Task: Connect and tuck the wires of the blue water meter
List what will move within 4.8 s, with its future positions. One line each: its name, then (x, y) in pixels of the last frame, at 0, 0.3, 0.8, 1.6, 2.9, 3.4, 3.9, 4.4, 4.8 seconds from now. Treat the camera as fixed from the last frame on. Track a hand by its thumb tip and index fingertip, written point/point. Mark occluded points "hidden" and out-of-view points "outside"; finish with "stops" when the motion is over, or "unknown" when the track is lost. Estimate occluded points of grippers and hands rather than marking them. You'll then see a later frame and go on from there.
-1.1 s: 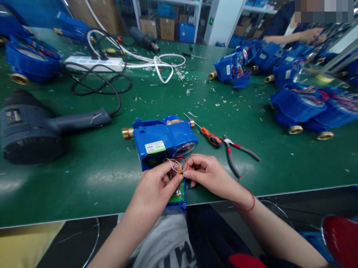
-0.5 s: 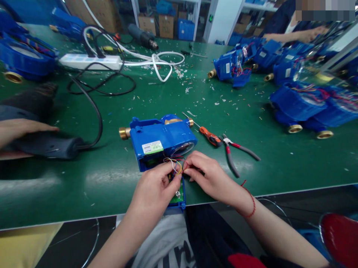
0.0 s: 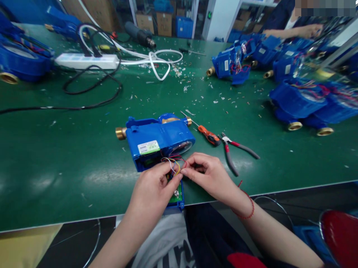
left hand: (180, 175)/(179, 179) (180, 174)/(181, 178) (178, 175)/(178, 177) (176, 174)/(173, 173) (178, 173)/(177, 165) (177, 173)/(177, 166) (176, 173)/(177, 167) (178, 175)/(177, 165) (174, 178)/(177, 164)
right hand: (180, 169)/(183, 173) (184, 167)/(183, 174) (195, 168)/(193, 171) (181, 173)/(182, 179) (182, 174)/(181, 179) (182, 175)/(181, 180) (184, 176)/(183, 181) (179, 175)/(180, 174) (184, 157)/(185, 163)

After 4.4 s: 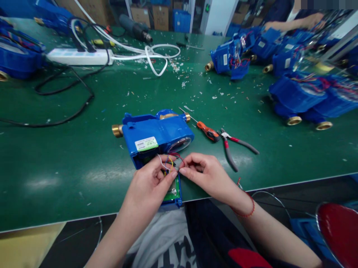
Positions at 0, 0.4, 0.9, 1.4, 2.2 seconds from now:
bundle of thin colored wires: (172, 162) (171, 161) (171, 164) (171, 165) (164, 164)
blue meter cover with green display circuit board: (172, 191) (170, 191) (167, 195) (166, 196) (149, 197)
left hand: (177, 171)/(176, 162) (173, 175)/(176, 160) (173, 170)/(173, 169) (170, 164)/(172, 165) (159, 206)/(141, 175)
right hand: (179, 171)/(179, 170) (183, 153)/(184, 160) (171, 180)/(170, 178) (171, 183)/(169, 177) (163, 171)/(169, 181)

